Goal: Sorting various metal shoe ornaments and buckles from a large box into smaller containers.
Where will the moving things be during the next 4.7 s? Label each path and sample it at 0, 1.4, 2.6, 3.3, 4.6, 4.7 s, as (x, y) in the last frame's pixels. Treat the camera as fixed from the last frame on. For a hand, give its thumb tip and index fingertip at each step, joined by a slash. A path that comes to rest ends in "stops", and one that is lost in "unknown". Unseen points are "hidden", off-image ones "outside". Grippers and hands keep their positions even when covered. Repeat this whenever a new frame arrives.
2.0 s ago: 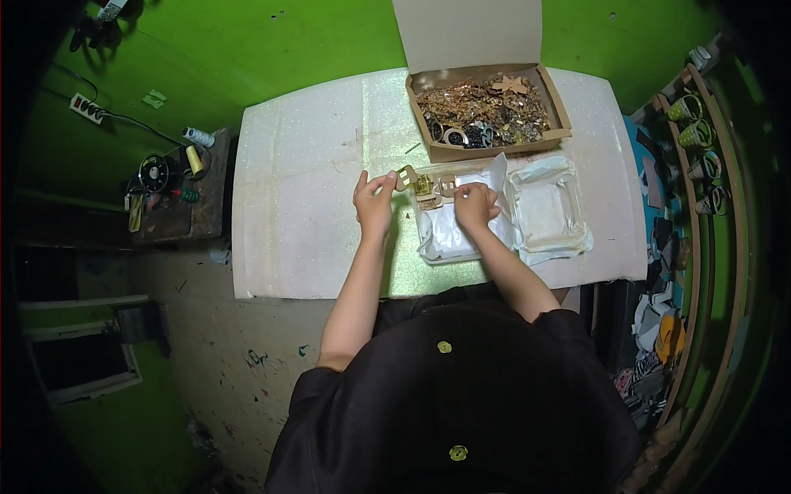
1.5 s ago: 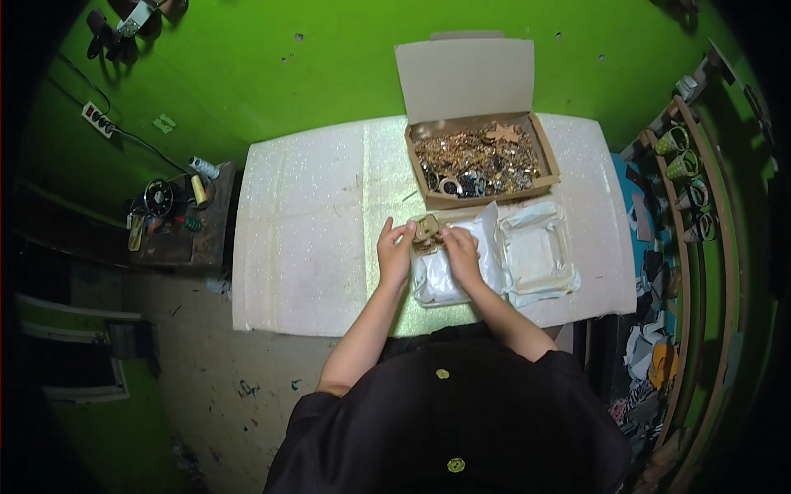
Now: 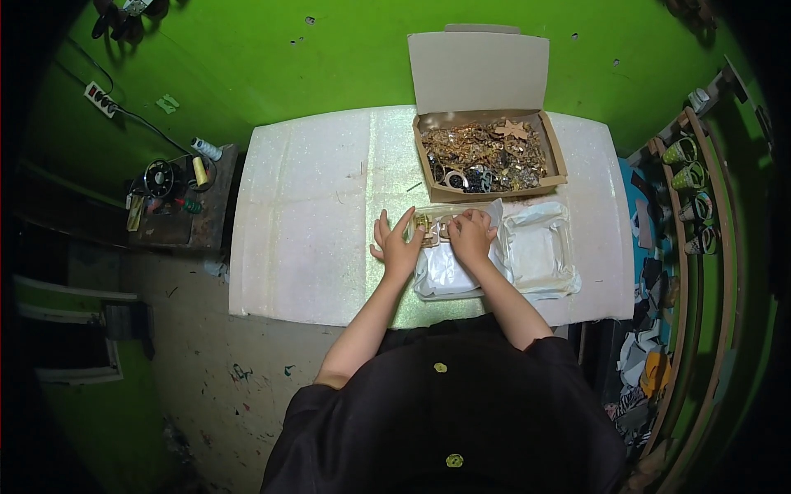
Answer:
right hand: (451, 227)/(457, 228) (447, 245)/(450, 220) stops

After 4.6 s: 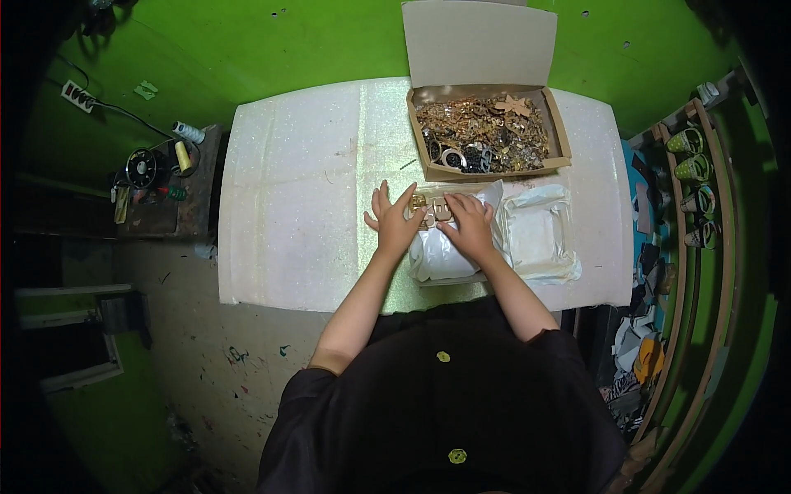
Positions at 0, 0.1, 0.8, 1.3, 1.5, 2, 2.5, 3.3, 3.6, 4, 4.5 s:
white ring ornament: (454, 159) (454, 159) (454, 159) (454, 159) (454, 159) (453, 163) (474, 141) (492, 108) (482, 127) (472, 123) (472, 123)
silver-blue openwork ornament: (484, 159) (484, 159) (484, 159) (484, 159) (484, 159) (484, 159) (484, 159) (484, 159) (484, 159) (487, 162) (478, 119)
right hand: (440, 226)/(447, 198) (441, 227)/(446, 197) (481, 146)/(481, 130) (476, 137)/(477, 124) (473, 144)/(472, 136) (452, 172)/(449, 154) (472, 143)/(472, 137) (500, 108)/(502, 104) (487, 122)/(487, 116) (495, 166)/(486, 161) (466, 126)/(469, 122)

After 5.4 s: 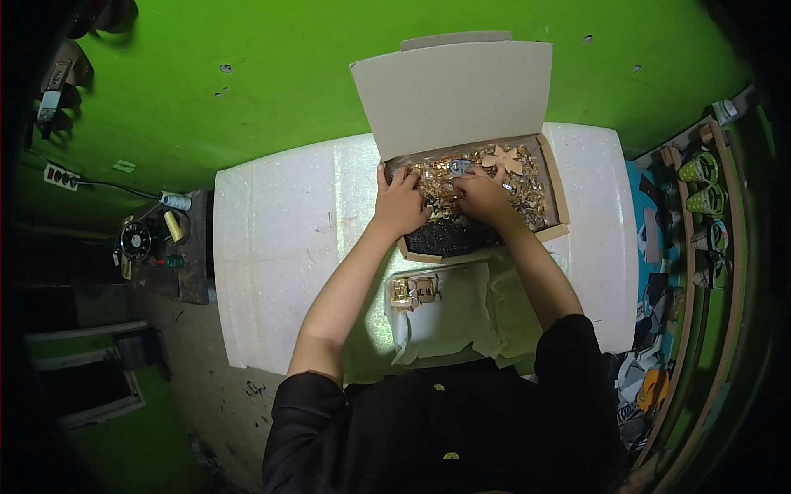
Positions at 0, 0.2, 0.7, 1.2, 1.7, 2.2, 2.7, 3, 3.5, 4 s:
shiny yellow-gold square buckle: hidden (433, 213) (431, 191) (433, 198) (458, 226) (443, 283) (430, 279) stops
left hand: (420, 218)/(421, 206) (421, 217)/(423, 199) (424, 199)/(422, 196) (424, 202)/(424, 189) (424, 222)/(419, 215) (419, 289)/(414, 281) (406, 287)/(399, 262) (410, 288)/(401, 260) (407, 290)/(402, 266) (406, 291)/(406, 280)
right hand: (462, 199)/(460, 197) (465, 210)/(463, 208) (458, 191)/(453, 186) (443, 199)/(447, 203) (467, 232)/(465, 226) (437, 296)/(440, 291) (435, 283)/(440, 282) (436, 283)/(440, 285) (438, 285)/(447, 287) (440, 290)/(440, 280)

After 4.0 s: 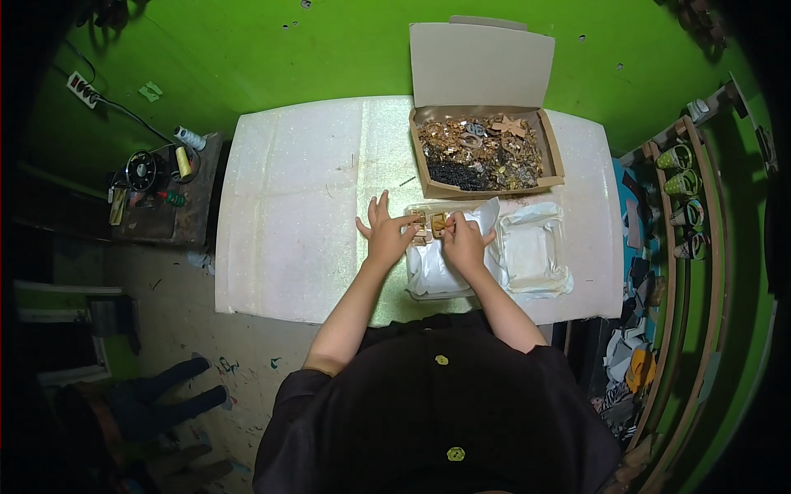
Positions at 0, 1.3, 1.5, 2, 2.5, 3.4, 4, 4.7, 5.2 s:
silver-blue openwork ornament: (475, 130) (475, 130) (475, 130) (475, 130) (475, 130) (475, 130) (475, 130) (462, 145) (453, 160)
left hand: (417, 232)/(417, 222) (423, 196)/(424, 171) (423, 196)/(425, 174) (423, 197)/(426, 185) (421, 181)/(424, 168) (424, 176)/(422, 157) (428, 159)/(427, 167) stops
right hand: (447, 235)/(448, 225) (467, 180)/(468, 173) (464, 170)/(464, 162) (432, 172)/(438, 151) (447, 184)/(438, 174) (452, 157)/(449, 151) (450, 153)/(451, 147) (471, 165)/(467, 150) (469, 149)/(463, 143)

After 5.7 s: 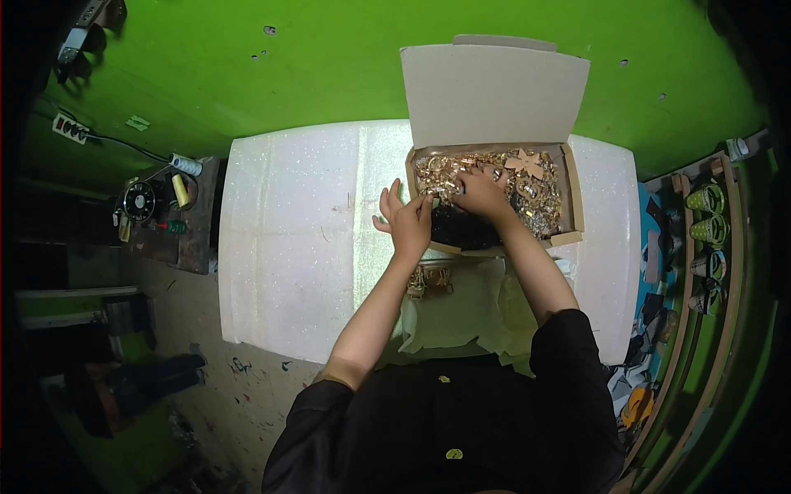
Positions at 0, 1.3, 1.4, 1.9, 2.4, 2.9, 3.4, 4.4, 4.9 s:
small pale metal buckle: (435, 203) (437, 185) (437, 187) (440, 183) hidden hidden hidden hidden (442, 220)
left hand: (431, 201)/(429, 204) (432, 183)/(427, 186) (433, 184)/(428, 186) (436, 184)/(432, 185) (454, 181)/(450, 177) (451, 178)/(446, 176) (450, 176)/(446, 174) (456, 193)/(451, 193) (435, 215)/(437, 215)
right hand: (457, 197)/(461, 185) (496, 168)/(498, 164) (494, 170)/(496, 166) (505, 181)/(500, 164) (494, 183)/(495, 173) (512, 201)/(508, 193) (504, 187)/(501, 175) (507, 194)/(516, 186) (501, 205)/(503, 206)

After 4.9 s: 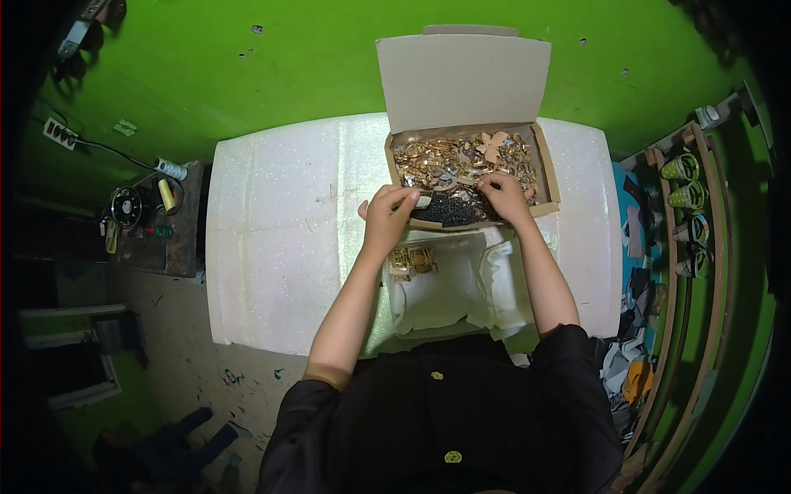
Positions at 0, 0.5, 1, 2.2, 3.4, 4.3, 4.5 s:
small pale metal buckle: (423, 201) (396, 258) (392, 291) (405, 273) (402, 283) (401, 296) (401, 296)
small gold metal buckle: (484, 188) (480, 181) (420, 284) (416, 282) (413, 280) (412, 298) (412, 298)
left hand: (417, 196)/(418, 197) (394, 223)/(394, 217) (393, 253)/(390, 253) (409, 242)/(406, 241) (402, 263)/(405, 252) (394, 285)/(389, 288) (387, 285)/(382, 288)
right hand: (479, 187)/(481, 189) (472, 174)/(479, 168) (431, 255)/(430, 244) (421, 257)/(425, 254) (424, 268)/(421, 252) (487, 287)/(497, 275) (482, 288)/(492, 275)

